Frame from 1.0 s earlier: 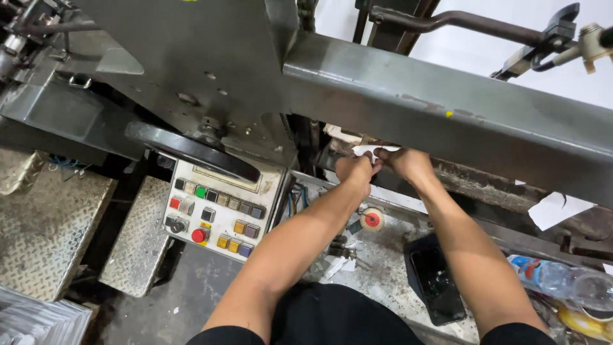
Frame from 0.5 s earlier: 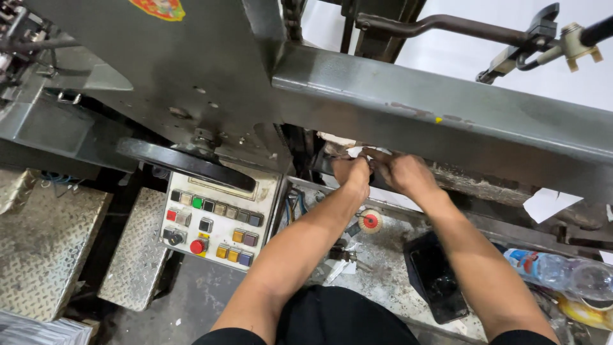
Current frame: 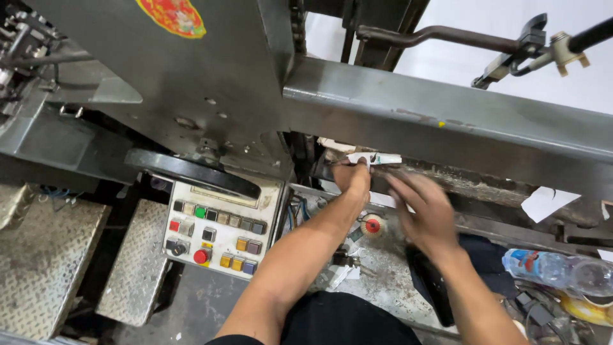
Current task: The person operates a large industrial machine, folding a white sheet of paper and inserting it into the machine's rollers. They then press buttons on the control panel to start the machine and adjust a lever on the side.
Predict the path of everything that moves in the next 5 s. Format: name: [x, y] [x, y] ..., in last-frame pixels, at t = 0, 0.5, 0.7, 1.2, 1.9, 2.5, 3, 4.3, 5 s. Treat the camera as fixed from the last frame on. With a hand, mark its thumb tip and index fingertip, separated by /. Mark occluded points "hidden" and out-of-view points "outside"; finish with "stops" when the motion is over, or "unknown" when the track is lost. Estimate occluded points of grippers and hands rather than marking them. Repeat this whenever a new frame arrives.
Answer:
folded white paper strip: [374, 158] [352, 132] [371, 142] [372, 148] [354, 156] [353, 154] [357, 156] hidden hidden
left hand: [365, 157]/[355, 158] [344, 134]/[343, 136] [358, 143]/[345, 136] [362, 148]/[358, 148] [360, 155]/[356, 159] [336, 156]/[341, 156] [319, 149]/[326, 144] [320, 156]/[323, 154] [319, 160]/[320, 154]
right hand: [402, 199]/[398, 180] outside outside [485, 250]/[495, 239] [373, 170]/[369, 156] [380, 164]/[362, 150] [382, 170]/[367, 156] [374, 163]/[372, 141] [368, 157]/[367, 141]

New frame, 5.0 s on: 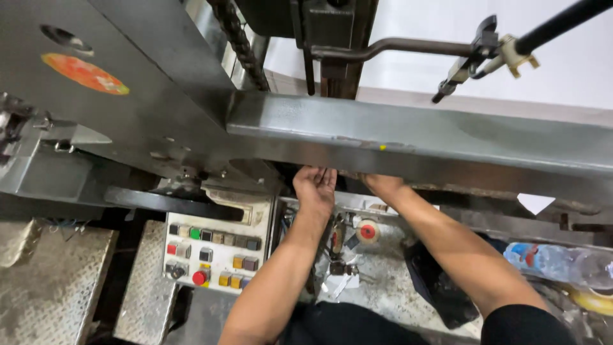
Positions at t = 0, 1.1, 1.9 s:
left hand: [314, 171]/[315, 166] [318, 169]/[317, 169] [344, 191]/[338, 170]
right hand: [361, 165]/[360, 149] [353, 166]/[349, 156] [395, 214]/[398, 201]

